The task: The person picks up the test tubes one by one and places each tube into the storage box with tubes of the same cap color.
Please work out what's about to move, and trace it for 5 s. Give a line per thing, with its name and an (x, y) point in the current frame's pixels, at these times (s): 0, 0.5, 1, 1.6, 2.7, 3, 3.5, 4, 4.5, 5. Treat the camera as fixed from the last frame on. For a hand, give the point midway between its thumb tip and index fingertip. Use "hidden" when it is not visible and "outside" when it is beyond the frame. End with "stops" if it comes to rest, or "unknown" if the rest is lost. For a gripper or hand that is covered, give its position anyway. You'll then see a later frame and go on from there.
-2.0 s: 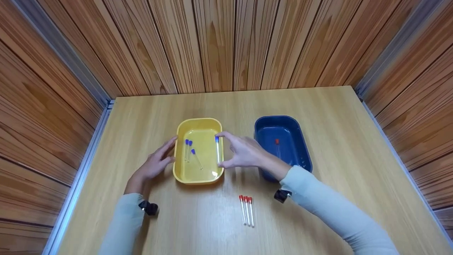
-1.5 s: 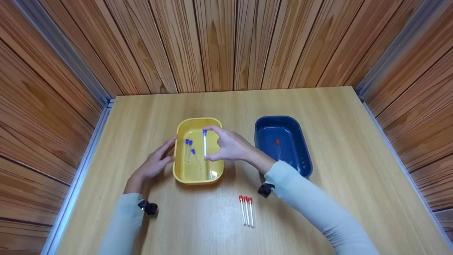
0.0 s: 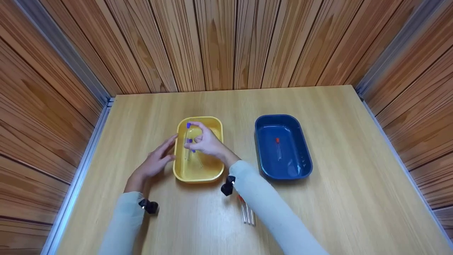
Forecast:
blue-capped test tube: (187, 135) (186, 143) (186, 144) (185, 146) (183, 148) stops
right hand: (190, 135) (189, 143) (188, 144) (187, 146) (185, 145) (187, 141) (186, 139) (186, 145) (188, 153) (192, 159)

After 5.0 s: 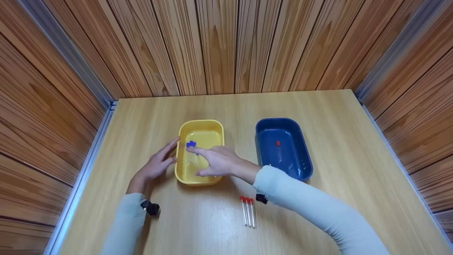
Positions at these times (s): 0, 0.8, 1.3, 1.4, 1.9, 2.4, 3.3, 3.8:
right hand: (194, 162) (213, 175) (227, 170) (230, 168) (249, 159) (271, 148) (299, 122) (314, 116)

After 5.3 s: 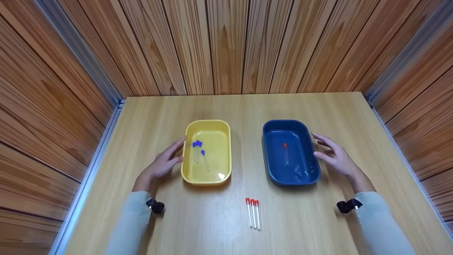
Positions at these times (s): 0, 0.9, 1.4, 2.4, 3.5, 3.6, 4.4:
left hand: (188, 146) (188, 147) (188, 142) (232, 163) (258, 209) (256, 211) (254, 215)

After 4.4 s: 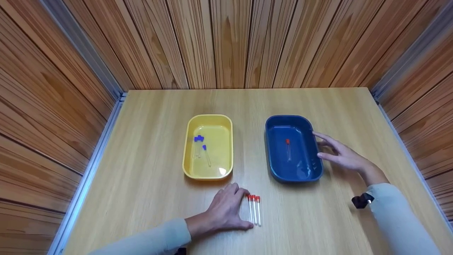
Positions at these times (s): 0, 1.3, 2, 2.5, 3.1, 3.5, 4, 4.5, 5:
red-capped test tube: (251, 209) (260, 199) (272, 168) (283, 151) (304, 143) (307, 141) (304, 138) (301, 139) (302, 144)
left hand: (255, 210) (265, 200) (277, 169) (288, 151) (308, 142) (311, 140) (308, 138) (305, 138) (306, 143)

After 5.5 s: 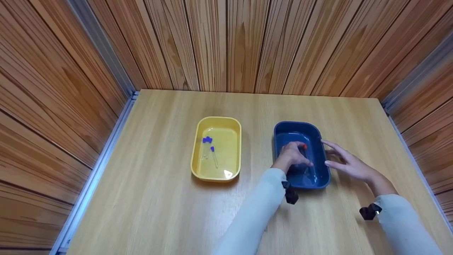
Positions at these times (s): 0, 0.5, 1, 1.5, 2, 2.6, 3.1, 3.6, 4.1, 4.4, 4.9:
red-capped test tube: (260, 214) (260, 214) (260, 214) (260, 214) (260, 214) (260, 214) (260, 214) (260, 214) (260, 214) (256, 213) (251, 214)
left hand: (312, 154) (314, 155) (314, 155) (318, 150) (316, 152) (299, 160) (280, 168) (272, 190) (265, 207) (265, 212) (263, 213)

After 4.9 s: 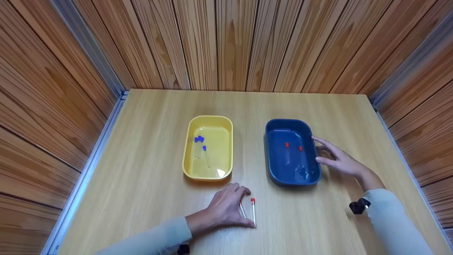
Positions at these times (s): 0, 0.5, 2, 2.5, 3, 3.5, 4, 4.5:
red-capped test tube: (254, 212) (256, 212) (263, 184) (269, 164) (281, 153) (291, 142) (300, 139) (303, 137)
left hand: (256, 210) (261, 213) (268, 185) (275, 165) (286, 151) (296, 141) (304, 137) (307, 136)

